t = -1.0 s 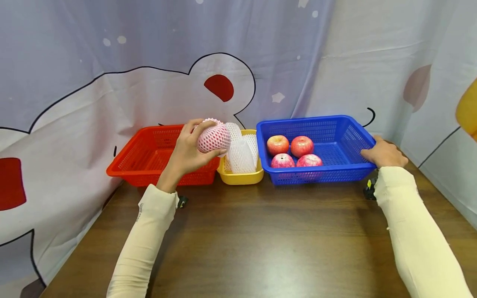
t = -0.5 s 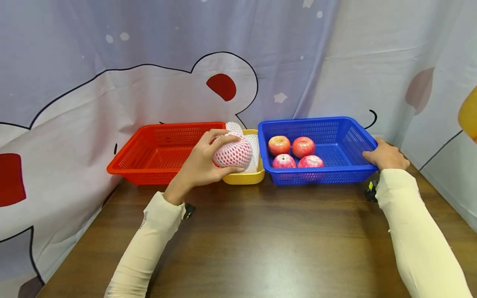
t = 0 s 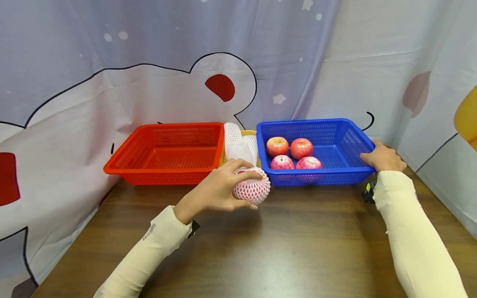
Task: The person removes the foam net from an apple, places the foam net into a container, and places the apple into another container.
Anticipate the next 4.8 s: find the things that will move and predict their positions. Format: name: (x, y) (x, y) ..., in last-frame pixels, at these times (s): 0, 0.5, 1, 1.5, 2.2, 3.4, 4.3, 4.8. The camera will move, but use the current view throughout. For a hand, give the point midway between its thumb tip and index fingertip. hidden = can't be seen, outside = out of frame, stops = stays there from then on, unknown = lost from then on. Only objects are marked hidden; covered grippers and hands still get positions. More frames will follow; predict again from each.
red apple: (252, 186) (258, 203) (261, 213) (261, 219) (256, 223) (260, 205) stops
white foam net: (252, 185) (258, 202) (261, 213) (260, 218) (255, 221) (252, 174) (244, 157) (244, 154)
left hand: (258, 193) (263, 210) (264, 218) (263, 223) (257, 219) (255, 166) (244, 148) (244, 143)

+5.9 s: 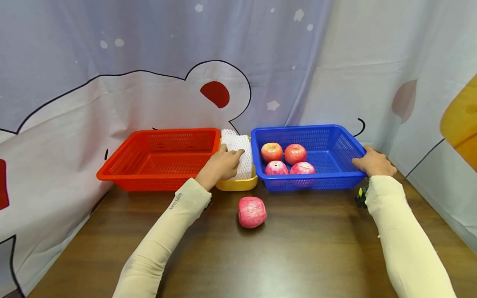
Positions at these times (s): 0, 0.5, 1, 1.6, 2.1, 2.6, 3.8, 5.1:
left hand: (241, 157) (242, 168) (241, 160) (237, 164) (238, 170) (239, 172) (257, 207) (260, 214)

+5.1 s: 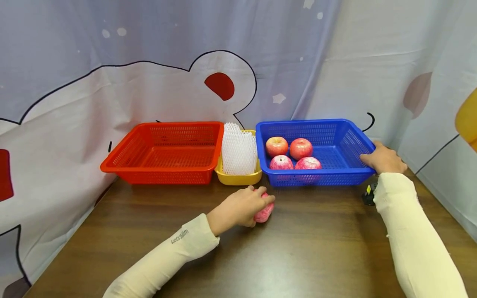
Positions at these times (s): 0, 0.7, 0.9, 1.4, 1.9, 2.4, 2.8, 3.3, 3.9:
red apple: (261, 207) (262, 205) (262, 206) (266, 208) (282, 208) (298, 190) (311, 176) (325, 158) hidden
left hand: (263, 209) (264, 208) (264, 208) (270, 210) (285, 209) (302, 193) (318, 179) (331, 162) unknown

